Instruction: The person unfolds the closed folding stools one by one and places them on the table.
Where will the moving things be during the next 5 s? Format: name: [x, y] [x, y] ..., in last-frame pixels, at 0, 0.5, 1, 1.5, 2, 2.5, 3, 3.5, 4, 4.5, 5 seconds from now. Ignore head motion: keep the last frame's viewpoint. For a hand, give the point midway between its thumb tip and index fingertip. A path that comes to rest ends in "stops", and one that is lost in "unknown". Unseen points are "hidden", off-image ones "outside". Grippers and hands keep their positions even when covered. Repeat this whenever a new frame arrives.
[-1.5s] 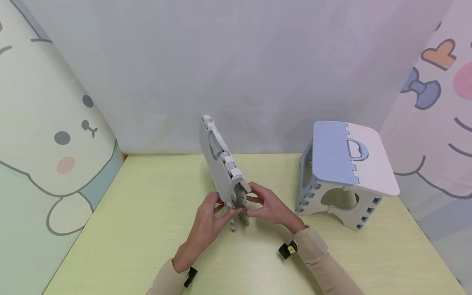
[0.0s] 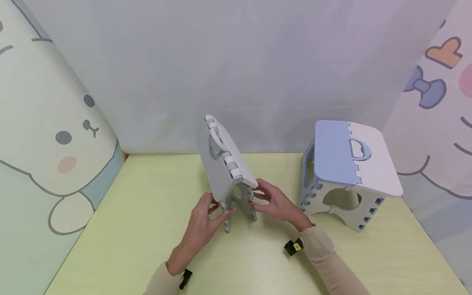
left hand: [227, 204] [225, 204] [223, 205] [220, 204] [218, 204] [216, 205] [214, 205] [213, 205] [214, 205] [214, 205] [209, 211]
right hand: [247, 197] [249, 196] [250, 195] [251, 194] [252, 193] [253, 193] [254, 193] stops

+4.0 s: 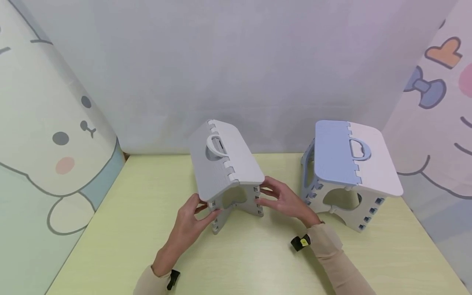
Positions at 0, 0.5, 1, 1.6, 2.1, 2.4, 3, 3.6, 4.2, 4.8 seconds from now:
left hand: [214, 205] [214, 205] [210, 211] [201, 209] [193, 202] [191, 199] [190, 192] [196, 189] [205, 189] [214, 192]
right hand: [254, 195] [255, 194] [257, 194] [261, 191] [266, 181] [267, 178] [268, 172] [264, 171] [258, 174] [252, 178]

